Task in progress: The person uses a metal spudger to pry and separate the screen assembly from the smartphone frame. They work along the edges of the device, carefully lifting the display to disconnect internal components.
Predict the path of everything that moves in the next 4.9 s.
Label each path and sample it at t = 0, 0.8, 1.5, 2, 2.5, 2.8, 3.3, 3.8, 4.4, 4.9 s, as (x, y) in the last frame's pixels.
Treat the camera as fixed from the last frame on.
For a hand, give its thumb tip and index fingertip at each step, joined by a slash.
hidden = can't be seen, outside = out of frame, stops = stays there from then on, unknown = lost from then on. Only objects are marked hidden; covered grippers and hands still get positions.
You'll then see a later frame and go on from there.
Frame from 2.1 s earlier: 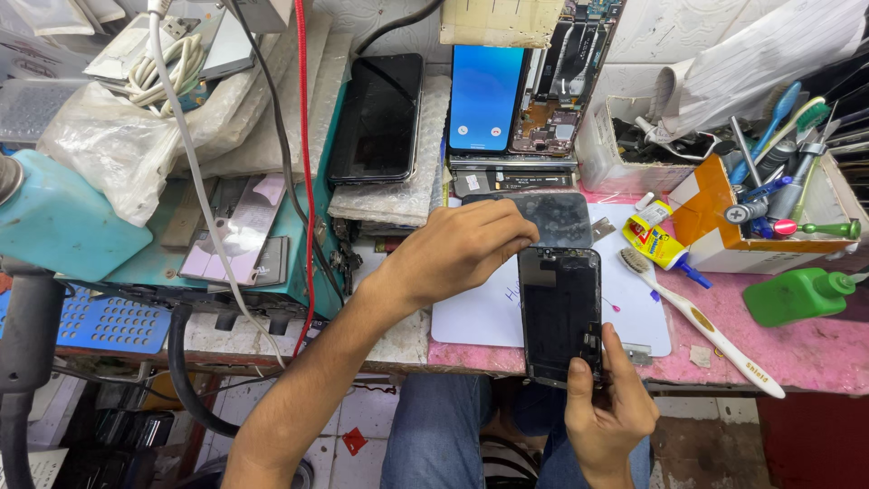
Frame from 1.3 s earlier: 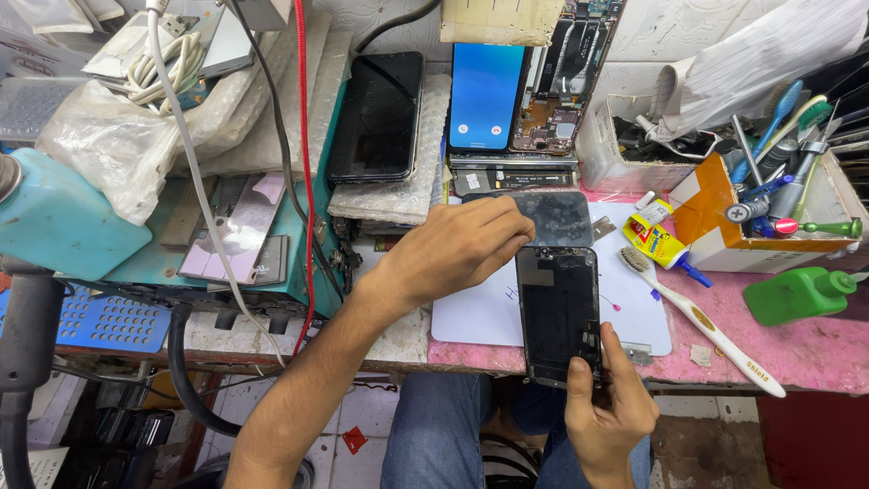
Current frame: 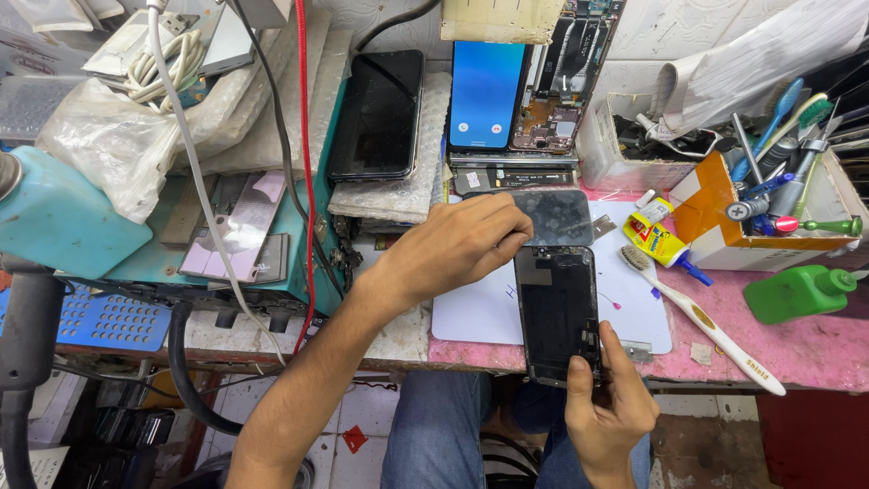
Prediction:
black phone screen assembly: (558, 315) (581, 323) (580, 326) (542, 339) (533, 283) (531, 277) (531, 281) stops
thin metal pry blade: (634, 350) (634, 350) (634, 350) (634, 350) (626, 347) (630, 342) (585, 243) (581, 243) (565, 254) (560, 236)
left hand: (526, 244)/(518, 233) (535, 291)/(551, 255) (527, 297)/(541, 269) (504, 348)/(573, 252) (532, 336)/(566, 229) (528, 331)/(567, 222) (531, 337)/(569, 226) (529, 336)/(563, 229) stops
right hand: (578, 355)/(609, 325) (602, 359)/(628, 323) (606, 362)/(626, 324) (553, 367)/(567, 322) (625, 361)/(626, 331) (629, 351)/(629, 332) (596, 255)/(599, 229) (591, 245)/(588, 223) (576, 253)/(570, 233) (571, 245)/(569, 225)

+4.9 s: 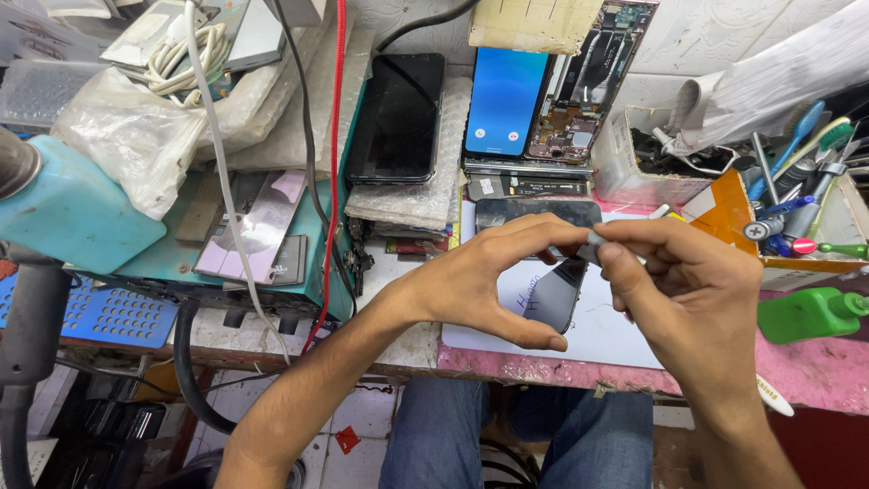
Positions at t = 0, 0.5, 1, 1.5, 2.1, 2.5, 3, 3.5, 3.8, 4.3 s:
thin metal pry blade: (596, 250) (592, 257) (594, 273) (612, 261) (603, 268) (605, 266) (609, 260) (599, 280) stops
right hand: (607, 260)/(604, 239) (602, 269)/(602, 244) (598, 272)/(594, 246) (622, 264)/(619, 242) (616, 269)/(612, 247) (618, 271)/(615, 248) (613, 269)/(613, 244) (608, 277)/(606, 255) (606, 274)/(607, 251) (603, 283)/(602, 260)

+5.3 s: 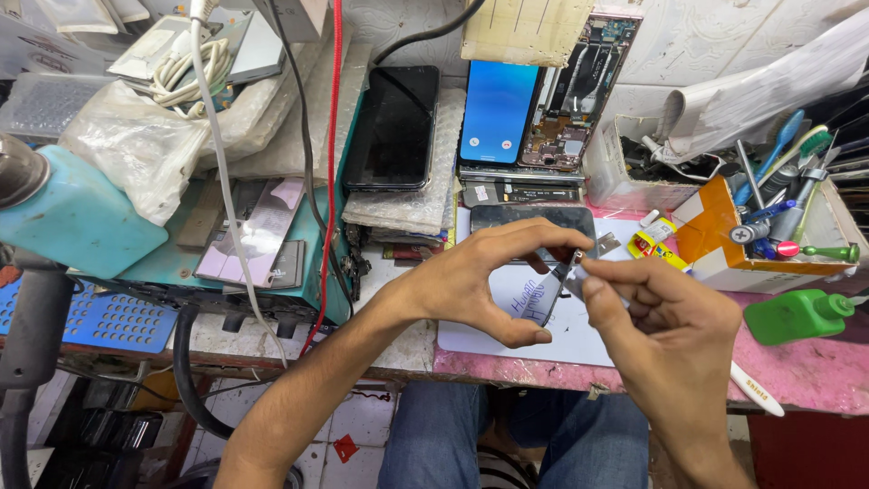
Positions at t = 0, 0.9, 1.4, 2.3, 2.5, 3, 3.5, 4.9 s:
thin metal pry blade: (580, 283) (586, 275) (638, 244) (585, 281) (585, 279) (580, 288) (578, 275) (578, 308)
right hand: (593, 288)/(590, 267) (595, 285)/(596, 262) (640, 279)/(637, 244) (586, 271)/(588, 260) (585, 267)/(587, 256) (580, 276)/(582, 262) (581, 270)/(582, 257) (580, 297)/(583, 279)

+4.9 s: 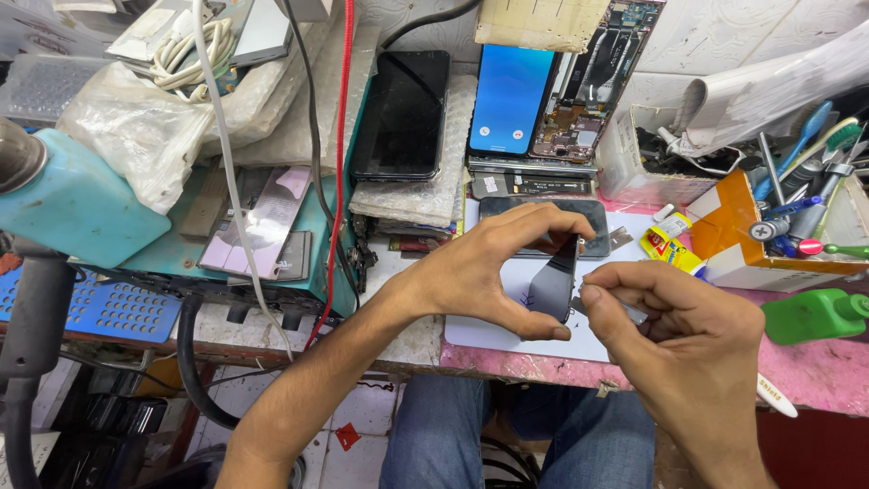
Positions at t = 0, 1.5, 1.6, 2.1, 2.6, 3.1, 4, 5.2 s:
thin metal pry blade: (592, 306) (596, 307) (599, 297) (598, 300) (602, 308) (604, 243) (585, 293) (604, 302)
right hand: (594, 295)/(598, 276) (594, 297)/(600, 278) (601, 285)/(607, 270) (597, 290)/(601, 271) (600, 293)/(607, 274) (609, 227)/(611, 217) (581, 285)/(584, 264) (603, 286)/(612, 267)

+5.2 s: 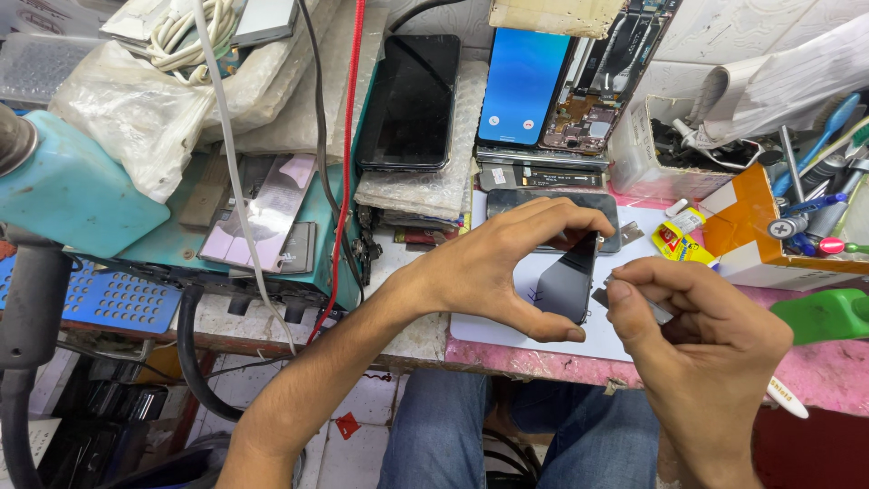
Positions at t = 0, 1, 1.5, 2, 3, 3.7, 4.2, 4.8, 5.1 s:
black phone screen assembly: (568, 281) (564, 278) (550, 304) (550, 330) stops
thin metal pry blade: (615, 303) (620, 313) (612, 292) (620, 272) (586, 252) (583, 257) (595, 260) (581, 262) (577, 257)
left hand: (571, 338)/(602, 236) (576, 330)/(611, 255) (579, 244)/(590, 225) (583, 272)/(589, 260) (574, 308)/(580, 259) (564, 343)/(580, 258) (568, 340)/(593, 245) (569, 337)/(589, 251) (567, 337)/(588, 254)
right hand: (615, 286)/(625, 267) (621, 301)/(634, 282) (615, 298)/(626, 271) (618, 275)/(630, 253) (589, 248)/(584, 231) (580, 256)/(576, 240) (596, 261)/(596, 242) (584, 260)/(583, 246) (581, 254)/(579, 241)

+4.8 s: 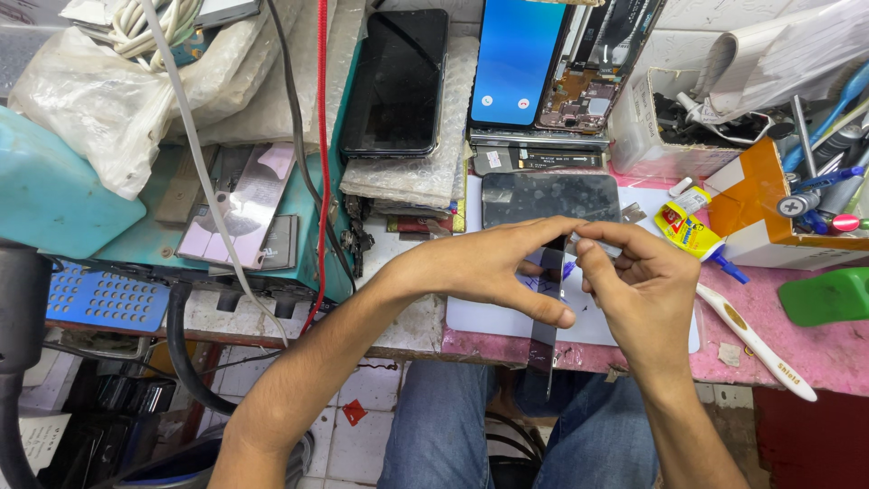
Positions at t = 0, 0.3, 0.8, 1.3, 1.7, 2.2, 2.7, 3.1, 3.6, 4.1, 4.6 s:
thin metal pry blade: (581, 246) (577, 241) (580, 250) (584, 270) (583, 263) (596, 269) (590, 261) (582, 258) (573, 261) (587, 279) (585, 261)
left hand: (567, 326)/(589, 234) (565, 327)/(588, 237) (562, 323)/(590, 232) (568, 327)/(595, 224) (572, 319)/(591, 249) (562, 352)/(596, 232) (561, 352)/(595, 237) (562, 353)/(596, 238) (558, 363)/(594, 233) stops
right hand: (584, 243)/(583, 228) (581, 238)/(579, 224) (580, 250)/(579, 231) (583, 273)/(582, 252) (577, 260)/(576, 244) (586, 264)/(586, 249) (586, 264)/(586, 246) (584, 262)/(584, 241) (578, 266)/(577, 247) (583, 273)/(583, 257) (583, 261)/(583, 244)

